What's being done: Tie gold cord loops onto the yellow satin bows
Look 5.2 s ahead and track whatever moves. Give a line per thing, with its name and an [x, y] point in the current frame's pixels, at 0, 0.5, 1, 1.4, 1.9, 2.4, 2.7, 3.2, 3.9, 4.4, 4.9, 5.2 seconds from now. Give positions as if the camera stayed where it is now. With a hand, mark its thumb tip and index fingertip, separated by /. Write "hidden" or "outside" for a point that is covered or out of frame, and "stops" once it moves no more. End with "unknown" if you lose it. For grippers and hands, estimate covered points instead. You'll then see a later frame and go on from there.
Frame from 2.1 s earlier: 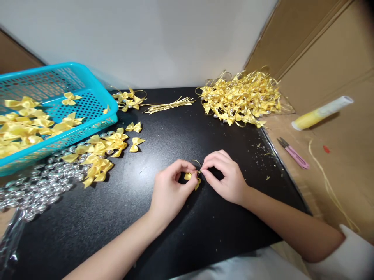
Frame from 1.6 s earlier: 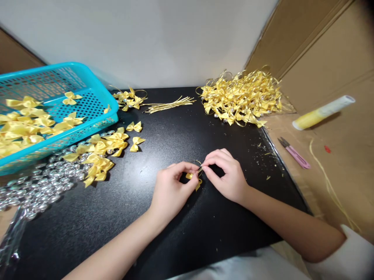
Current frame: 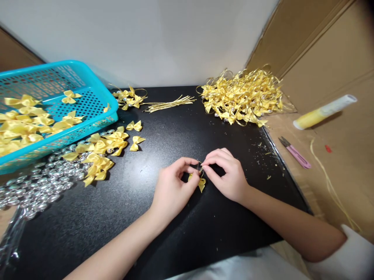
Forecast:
pink thread snips: [295, 153] [295, 153] [295, 153] [295, 153] [295, 153] [295, 153] [295, 153] [293, 152] [291, 151] [206, 157] [201, 158] [200, 156]
left hand: [198, 173]/[199, 166] [197, 171]/[200, 172] [195, 169]/[196, 162] [198, 168]/[195, 163] [197, 170]/[198, 162] [199, 170]/[195, 161] [198, 166]/[192, 157] [189, 148]/[182, 138] [191, 147]/[190, 149] [190, 149]/[193, 149] [189, 149]/[192, 148] [188, 148]/[189, 144]
right hand: [205, 165]/[204, 169] [204, 166]/[203, 170] [205, 165]/[203, 169] [204, 165]/[202, 169] [205, 165]/[202, 170] [204, 165]/[203, 170] [205, 166]/[202, 169] [267, 144]/[268, 142] [287, 149]/[290, 153] [208, 157]/[210, 162] [202, 156]/[203, 161] [202, 156]/[202, 162]

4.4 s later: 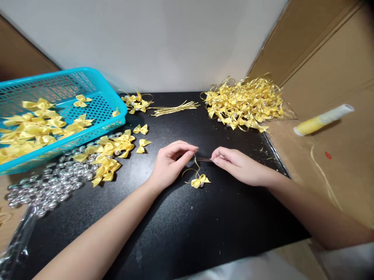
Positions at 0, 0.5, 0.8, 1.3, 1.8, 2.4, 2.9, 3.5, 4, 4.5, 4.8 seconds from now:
pink thread snips: [209, 160] [205, 160] [203, 159] [203, 158] [203, 159] [218, 163] [268, 144] [293, 162] [296, 164] stops
left hand: [194, 152]/[198, 152] [194, 153]/[197, 152] [193, 151]/[193, 147] [192, 150]/[192, 147] [191, 151]/[192, 147] [199, 156]/[201, 153] [198, 154]/[194, 139] [216, 171]/[207, 171] [221, 186]/[216, 171] unknown
right hand: [212, 160]/[214, 166] [206, 159]/[207, 165] [206, 159]/[206, 165] [208, 159]/[208, 165] [208, 160]/[209, 165] [200, 164]/[199, 166] [259, 149]/[263, 141] [275, 165]/[279, 156] [267, 168]/[266, 167] [310, 146]/[309, 145] [307, 147]/[309, 145]

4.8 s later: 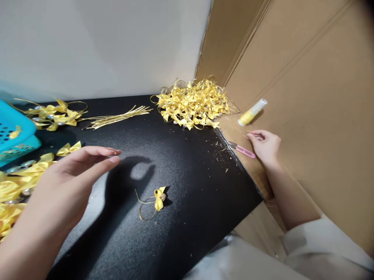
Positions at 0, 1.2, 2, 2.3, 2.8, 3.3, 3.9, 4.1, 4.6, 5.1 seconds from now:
yellow satin bow with gold cord loop: [160, 198] [156, 202] [153, 199] [150, 200] [156, 197] [158, 189] [159, 181] [162, 181] [156, 194] [156, 188]
left hand: [121, 158]/[113, 156] [129, 210]/[129, 209] [141, 208]/[131, 213] [135, 206]/[129, 207] [153, 192]/[157, 189] [154, 193]/[157, 200] [159, 184]/[162, 185] [164, 186]/[165, 187] [164, 192]/[164, 195] [161, 183]/[165, 178]
right hand: [248, 135]/[250, 134] [155, 201]/[158, 195] [154, 197]/[155, 202] [157, 191]/[158, 195] [159, 188]/[156, 193] [159, 185]/[158, 190] [162, 186]/[161, 190] [162, 187]/[158, 192] [164, 181]/[166, 187] [165, 178]/[168, 185]

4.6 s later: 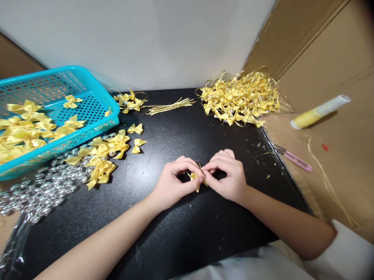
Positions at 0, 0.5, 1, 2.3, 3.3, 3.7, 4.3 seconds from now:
left hand: [202, 179]/[202, 181] [201, 170]/[205, 166] [201, 173]/[201, 174] [199, 170]/[200, 176] [198, 171]/[198, 180] stops

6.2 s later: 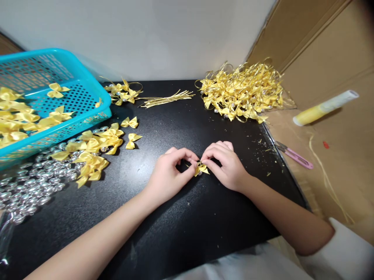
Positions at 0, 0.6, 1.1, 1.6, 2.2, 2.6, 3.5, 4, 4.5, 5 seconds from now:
left hand: [196, 164]/[199, 164] [200, 162]/[200, 160] [199, 161]/[197, 155] [201, 164]/[199, 158] [204, 162]/[200, 156] [200, 163]/[199, 159] [201, 162]/[198, 159] [200, 163]/[198, 159] [201, 164]/[200, 162] [201, 163]/[200, 158]
right hand: [202, 158]/[204, 165] [202, 157]/[204, 164] [202, 157]/[204, 164] [202, 158]/[204, 165] [202, 156]/[204, 163] [203, 155]/[204, 162] [204, 155]/[205, 161] [205, 152]/[206, 159] stops

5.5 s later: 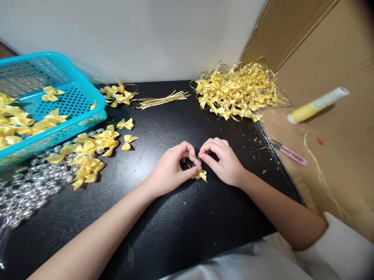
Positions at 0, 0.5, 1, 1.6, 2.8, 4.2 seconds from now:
right hand: [200, 154]/[201, 159] [202, 163]/[200, 165] [203, 162]/[205, 167] [202, 162]/[203, 167] [202, 161]/[204, 165] [202, 160]/[205, 164]

